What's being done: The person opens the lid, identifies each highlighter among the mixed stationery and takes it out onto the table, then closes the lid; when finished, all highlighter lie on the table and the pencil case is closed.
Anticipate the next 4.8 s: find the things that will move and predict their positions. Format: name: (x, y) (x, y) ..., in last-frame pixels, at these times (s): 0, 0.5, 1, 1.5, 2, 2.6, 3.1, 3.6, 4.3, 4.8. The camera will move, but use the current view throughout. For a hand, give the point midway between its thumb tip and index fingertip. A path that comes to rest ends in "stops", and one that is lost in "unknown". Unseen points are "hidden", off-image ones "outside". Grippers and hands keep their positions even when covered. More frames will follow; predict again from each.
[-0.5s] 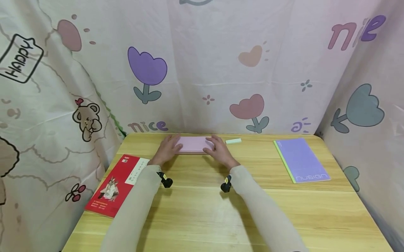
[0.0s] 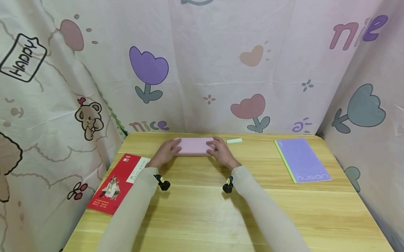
pink pencil case: (194, 146) (194, 155) (194, 165) (193, 165) (193, 165) (193, 165) (193, 164) (193, 164) (195, 160) (195, 159)
left hand: (176, 143) (175, 154) (174, 163) (176, 166) (177, 166) (177, 167) (177, 166) (172, 160) (168, 146) (174, 160)
right hand: (203, 147) (203, 158) (205, 168) (201, 169) (199, 169) (199, 170) (200, 165) (203, 158) (209, 154) (210, 151)

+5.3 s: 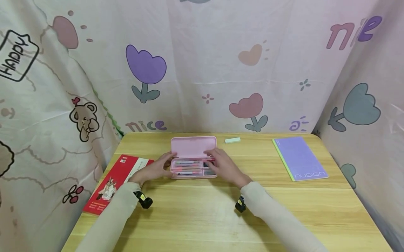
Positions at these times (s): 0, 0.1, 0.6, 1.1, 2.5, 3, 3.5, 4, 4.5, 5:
right hand: (202, 158) (195, 168) (193, 176) (193, 176) (195, 177) (192, 176) stops

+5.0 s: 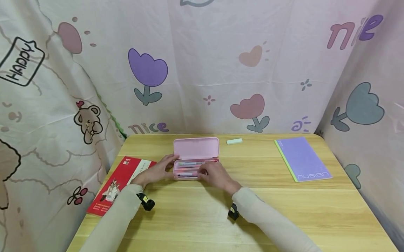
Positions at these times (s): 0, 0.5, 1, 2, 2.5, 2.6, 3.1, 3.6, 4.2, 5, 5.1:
white and pink highlighter: (191, 175) (205, 165) (240, 155) (245, 157) stops
right hand: (194, 177) (210, 166) (247, 158) (252, 158) (252, 158) (252, 158) (246, 153) (211, 169) (196, 179) stops

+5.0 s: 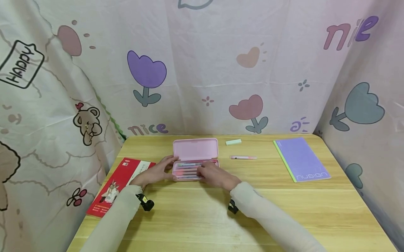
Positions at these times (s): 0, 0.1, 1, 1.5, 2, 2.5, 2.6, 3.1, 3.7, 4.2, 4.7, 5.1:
grey-purple highlighter: (189, 176) (189, 176) (195, 172) (228, 159) (242, 161) stops
right hand: (195, 180) (195, 179) (199, 172) (233, 161) (249, 163) (251, 165) (251, 165) (251, 165) (251, 159) (226, 158) (201, 168) (197, 168)

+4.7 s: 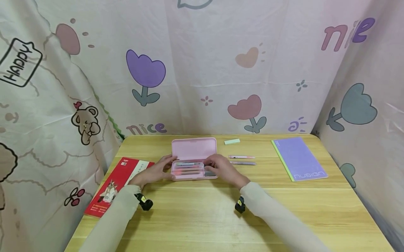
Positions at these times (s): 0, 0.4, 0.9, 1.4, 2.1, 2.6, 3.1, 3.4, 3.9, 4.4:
peach highlighter: hidden hidden (189, 166) (189, 166) (192, 164) (226, 157) (239, 167) (241, 168) stops
right hand: (200, 167) (196, 168) (193, 169) (193, 169) (197, 164) (231, 159) (248, 168) (250, 170) stops

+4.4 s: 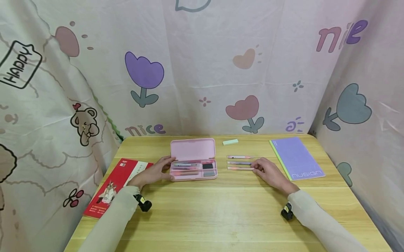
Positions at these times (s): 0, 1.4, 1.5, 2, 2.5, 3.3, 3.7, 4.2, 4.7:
lilac highlighter: (186, 165) (186, 165) (186, 165) (186, 165) (186, 165) (190, 162) (214, 156) (235, 168) (240, 174)
right hand: (249, 170) (209, 159) (204, 162) (191, 170) (192, 172) (195, 165) (218, 158) (240, 171) (247, 178)

